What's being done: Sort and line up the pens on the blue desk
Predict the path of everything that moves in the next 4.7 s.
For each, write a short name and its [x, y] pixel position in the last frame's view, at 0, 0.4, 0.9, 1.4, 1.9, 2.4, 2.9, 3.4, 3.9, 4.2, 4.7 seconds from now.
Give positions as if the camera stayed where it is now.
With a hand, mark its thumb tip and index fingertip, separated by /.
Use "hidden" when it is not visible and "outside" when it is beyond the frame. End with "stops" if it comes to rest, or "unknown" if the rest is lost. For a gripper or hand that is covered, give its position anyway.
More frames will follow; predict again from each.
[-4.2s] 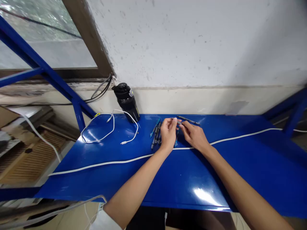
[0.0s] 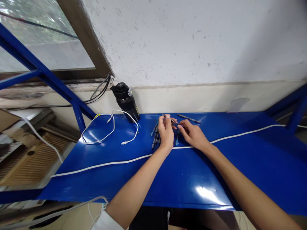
left hand: [168, 115]/[170, 117] [178, 117]/[179, 121] [177, 116]/[180, 118] [177, 117]/[180, 119] [177, 117]/[177, 119] [178, 117]/[179, 118] stops

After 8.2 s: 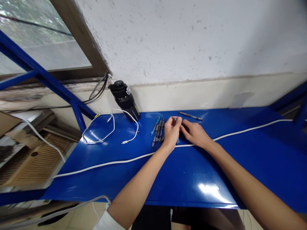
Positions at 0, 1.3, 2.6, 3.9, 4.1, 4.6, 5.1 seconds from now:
dark gray pen with clear barrel: [180, 123] [179, 119] [179, 119] [178, 122] [178, 123] [180, 122] [189, 114]
left hand: [182, 117]/[181, 120] [178, 114]/[178, 115] [176, 115]/[178, 115] [177, 115]/[178, 116] [179, 116]/[179, 118] [174, 113]/[177, 112] [179, 114]/[179, 113]
right hand: [180, 126]/[180, 128] [181, 122]/[181, 123] [182, 123]/[180, 124] [179, 128]/[178, 123] [177, 130]/[177, 126] [179, 125]/[179, 121] [196, 110]/[191, 113]

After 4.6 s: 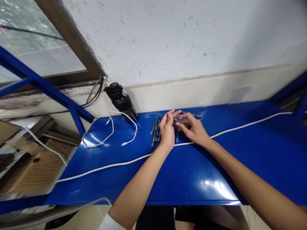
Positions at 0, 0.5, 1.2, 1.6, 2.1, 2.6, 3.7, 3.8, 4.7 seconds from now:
dark gray pen with clear barrel: [178, 121] [186, 113] [202, 119] [205, 121] [203, 118] [177, 113] [185, 128] [185, 131] [192, 151]
left hand: [171, 112]/[175, 111] [176, 113]/[176, 112] [190, 121]/[189, 122] [181, 115]/[183, 118] [199, 127]/[195, 121] [170, 110]/[170, 111] [179, 119]/[180, 117] [180, 123]/[182, 120] [181, 129]/[185, 125]
right hand: [177, 124]/[177, 120] [194, 108]/[189, 111] [214, 107]/[213, 117] [215, 110]/[215, 119] [219, 107]/[213, 118] [188, 113]/[183, 115] [182, 127]/[184, 129] [182, 129]/[186, 133] [189, 161]/[186, 147]

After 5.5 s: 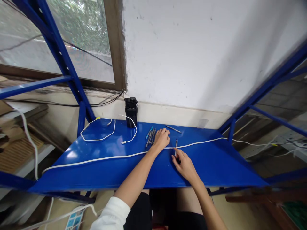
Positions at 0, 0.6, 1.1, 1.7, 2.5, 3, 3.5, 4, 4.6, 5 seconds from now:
dark gray pen with clear barrel: [176, 148] [169, 139] [168, 138] stops
dark gray pen with clear barrel: [174, 129] [174, 129] [173, 128] [178, 124] [167, 131] [165, 130] [167, 129] [168, 130] [161, 128] [160, 127]
left hand: [167, 137]/[170, 135] [165, 135]/[170, 134] [168, 136]/[169, 134] [172, 130]/[173, 125] [166, 124]/[163, 126] [165, 124]/[162, 130] [166, 124]/[164, 126] [168, 124]/[165, 128] [162, 122]/[159, 124] [158, 121]/[157, 123]
right hand: [173, 156]/[172, 149] [169, 143]/[166, 140] [176, 130]/[177, 132] [180, 129]/[179, 129] [170, 134]/[168, 136] [171, 133]/[168, 137] [170, 134]/[169, 133] [171, 133]/[170, 134] [171, 133]/[167, 132] [171, 133]/[167, 131]

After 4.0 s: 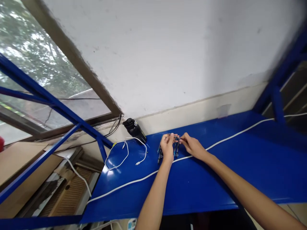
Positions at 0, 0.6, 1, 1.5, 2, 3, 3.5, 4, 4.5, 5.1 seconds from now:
dark gray pen with clear barrel: [177, 138] [169, 138] [167, 138] [166, 139] [174, 136] [180, 162] [178, 168] [178, 167] [179, 164] [179, 164]
left hand: [173, 134]/[173, 137] [166, 133]/[166, 134] [161, 133]/[163, 134] [160, 133]/[162, 133] [175, 135]/[172, 133] [184, 161]/[182, 160] [183, 167]/[185, 170] [182, 166]/[184, 168] [182, 165]/[183, 167] [184, 165]/[185, 167]
right hand: [181, 140]/[181, 141] [181, 141]/[177, 140] [182, 141]/[176, 139] [181, 142]/[178, 141] [181, 141]/[180, 141] [189, 169]/[186, 165] [189, 175]/[187, 179] [189, 172]/[188, 176] [190, 171]/[188, 178] [190, 171]/[190, 177]

